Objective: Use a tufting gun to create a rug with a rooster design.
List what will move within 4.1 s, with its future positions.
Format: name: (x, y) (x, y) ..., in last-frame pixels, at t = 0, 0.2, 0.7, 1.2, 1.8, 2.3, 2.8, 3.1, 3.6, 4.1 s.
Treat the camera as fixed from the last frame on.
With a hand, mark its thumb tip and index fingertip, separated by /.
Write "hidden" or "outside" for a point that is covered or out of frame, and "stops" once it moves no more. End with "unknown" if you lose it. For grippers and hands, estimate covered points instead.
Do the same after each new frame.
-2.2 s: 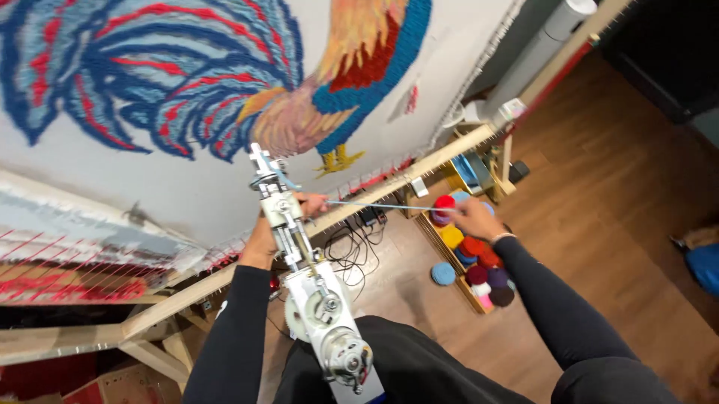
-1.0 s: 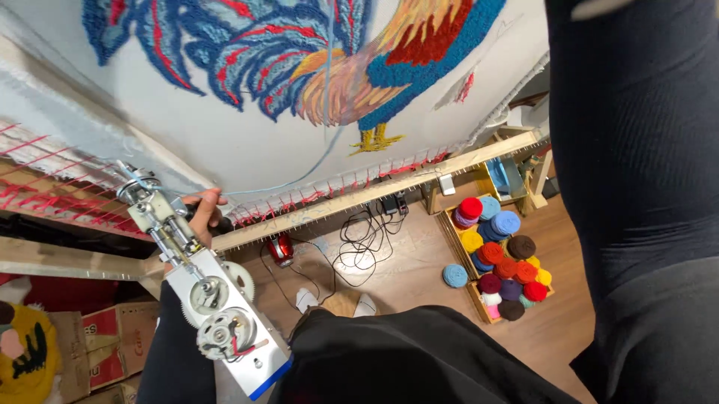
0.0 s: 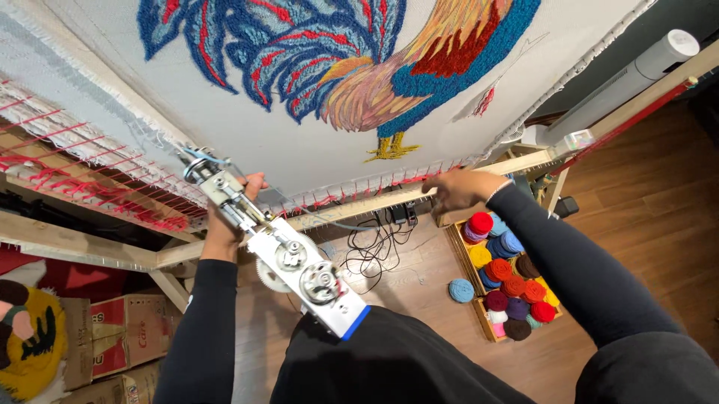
tufting gun: (275, 247) (308, 231) (396, 182) (420, 207) (464, 188) (507, 168) (514, 170) (509, 167) (507, 166) (500, 161)
light blue yarn strand: (348, 227) (273, 179) (292, 107) (319, 110) (353, 114) (396, 141) (391, 152) (374, 150) stops
left hand: (258, 180)/(256, 180) (277, 169)/(275, 165) (318, 161)/(313, 160) (348, 168)/(345, 157) (379, 166)/(372, 164) (376, 162)/(399, 166) (403, 185)/(410, 188) (393, 184)/(395, 180) (391, 187)/(399, 178) (390, 180)/(397, 175)
right hand: (432, 219)/(424, 197) (416, 273)/(388, 234) (426, 235)/(418, 225) (473, 263)/(465, 248) (491, 247)/(481, 224) (542, 218)/(497, 200) (559, 218)/(510, 201) (556, 216)/(508, 197) (554, 213)/(504, 194) (550, 213)/(502, 197)

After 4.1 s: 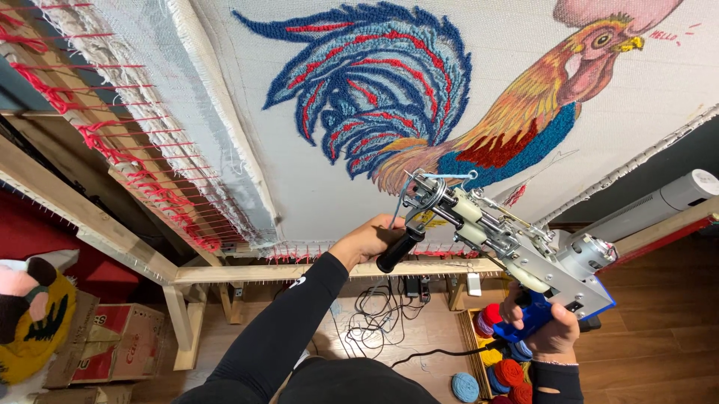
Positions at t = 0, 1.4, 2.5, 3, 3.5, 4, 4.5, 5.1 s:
tufting gun: (517, 247) (513, 242) (491, 224) (497, 218) (486, 209) (479, 206) (468, 200) (435, 194)
light blue yarn strand: (399, 206) (402, 213) (399, 136) (384, 244) (376, 245) (366, 247) (358, 244) (361, 220)
left hand: (409, 240)/(417, 237) (406, 223)/(411, 230) (418, 201)/(402, 186) (429, 189)/(416, 183) (421, 182)/(411, 178) (415, 180)/(407, 177) (411, 173)/(405, 168) (395, 159)/(392, 156)
right hand: (558, 308)/(514, 281) (555, 301)/(511, 276) (504, 287)/(504, 268) (499, 284)/(493, 268) (490, 275)/(482, 258) (485, 271)/(477, 254) (469, 267)/(467, 255) (424, 252)/(423, 248)

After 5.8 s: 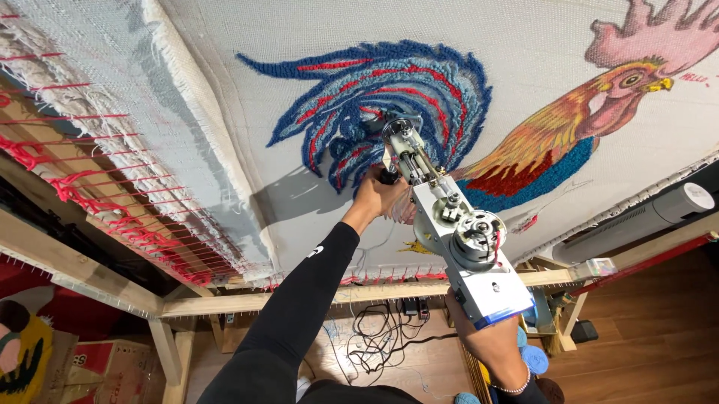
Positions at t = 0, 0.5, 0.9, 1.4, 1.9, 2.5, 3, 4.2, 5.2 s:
tufting gun: (452, 224) (442, 222) (436, 223) (436, 222) (444, 212) (544, 231) (556, 236) (551, 240) (539, 249)
light blue yarn strand: (371, 258) hidden hidden hidden hidden (392, 268) (404, 269) (409, 271) (407, 276)
left hand: (406, 179)/(397, 185) (397, 169)/(398, 176) (383, 162)/(391, 163) (404, 169)/(403, 174) (383, 164)/(383, 161) (436, 210)/(438, 217) (449, 215)/(457, 205) (381, 130)/(378, 123) (372, 131)/(366, 127)
right hand: (452, 295)/(455, 285) (453, 299)/(458, 280) (462, 296)/(471, 262) (471, 291)/(482, 251) (468, 287)/(473, 256) (556, 304)/(545, 285) (563, 316)/(554, 279) (566, 323)/(551, 284) (558, 329)/(541, 291)

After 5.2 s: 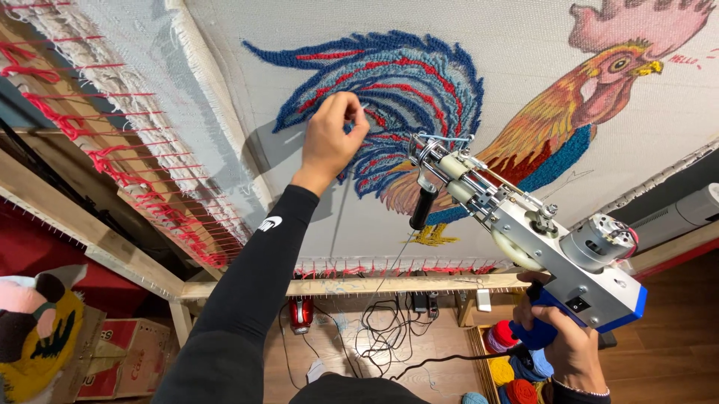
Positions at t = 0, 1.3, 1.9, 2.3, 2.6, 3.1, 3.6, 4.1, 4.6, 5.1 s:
tufting gun: (526, 233) (512, 217) (507, 216) (506, 215) (496, 211) (494, 206) (478, 197) (447, 187) (450, 189) (525, 203)
light blue yarn strand: (398, 256) (386, 248) (387, 247) (383, 247) (374, 247) (374, 249) (373, 242) (378, 242) (383, 243) (388, 243)
left hand: (365, 114)/(359, 111) (424, 186)/(427, 187) (426, 199)/(416, 205) (418, 198)/(415, 198) (422, 186)/(417, 183) (420, 186)/(415, 183) (417, 172)/(414, 172) (411, 153)/(402, 160) (410, 152)/(403, 160) (441, 175)/(442, 175)
right hand: (540, 311)/(528, 275) (523, 287)/(503, 256) (519, 287)/(501, 258) (515, 284)/(498, 256) (507, 280)/(492, 253) (504, 277)/(488, 251) (480, 264)/(476, 241) (455, 257)/(459, 244) (461, 262)/(464, 248) (528, 276)/(524, 248)

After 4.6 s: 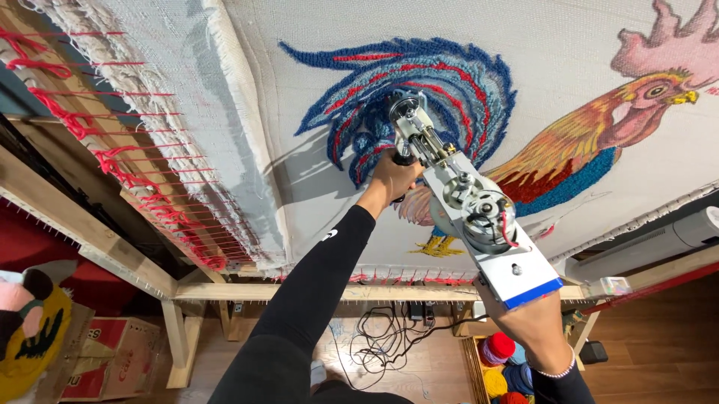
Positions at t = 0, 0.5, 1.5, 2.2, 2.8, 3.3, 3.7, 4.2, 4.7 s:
tufting gun: (467, 202) (550, 222) (542, 230) (525, 225) (516, 219) (515, 221) (493, 209) (475, 197) (511, 210)
light blue yarn strand: (398, 255) (404, 255) (397, 266) (397, 264) (386, 265) (387, 262) (387, 248) stops
left hand: (424, 161)/(416, 168) (461, 189)/(460, 187) (443, 201)/(442, 193) (437, 203)/(426, 207) (435, 201)/(422, 205) (436, 198)/(423, 200) (429, 176)/(417, 177) (422, 164)/(410, 165) (430, 178)/(430, 174)
right hand: (481, 279)/(484, 265) (552, 297)/(547, 268) (554, 306)/(538, 273) (539, 302)/(526, 272) (527, 294)/(517, 265) (525, 296)/(511, 268) (492, 281)/(489, 257) (477, 271)/(475, 258) (513, 286)/(510, 260)

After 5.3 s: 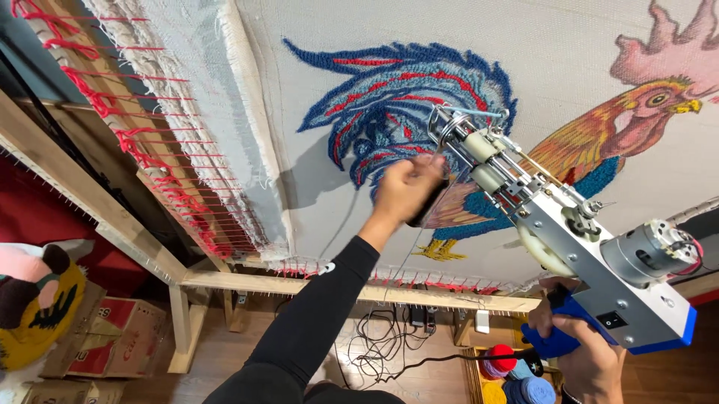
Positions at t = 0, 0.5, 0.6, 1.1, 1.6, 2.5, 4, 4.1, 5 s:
tufting gun: (559, 233) (574, 247) (575, 247) (527, 252) (434, 238) (401, 260) (397, 273) (397, 273) (391, 272)
light blue yarn strand: (410, 249) (414, 263) (414, 262) (412, 271) (357, 270) (325, 166) stops
left hand: (442, 175)/(443, 170) (415, 148)/(417, 151) (427, 172)/(424, 173) (453, 231)/(449, 207) (374, 214)/(366, 230) (347, 221)/(338, 235) (347, 234)/(333, 236) (347, 234)/(334, 235) (344, 229)/(333, 226)
right hand: (565, 321)/(559, 276) (581, 334)/(574, 291) (580, 334)/(572, 295) (547, 333)/(533, 298) (549, 277)/(506, 248) (419, 136)/(423, 130) (413, 135)/(421, 126) (413, 136)/(419, 129) (415, 139)/(422, 134)

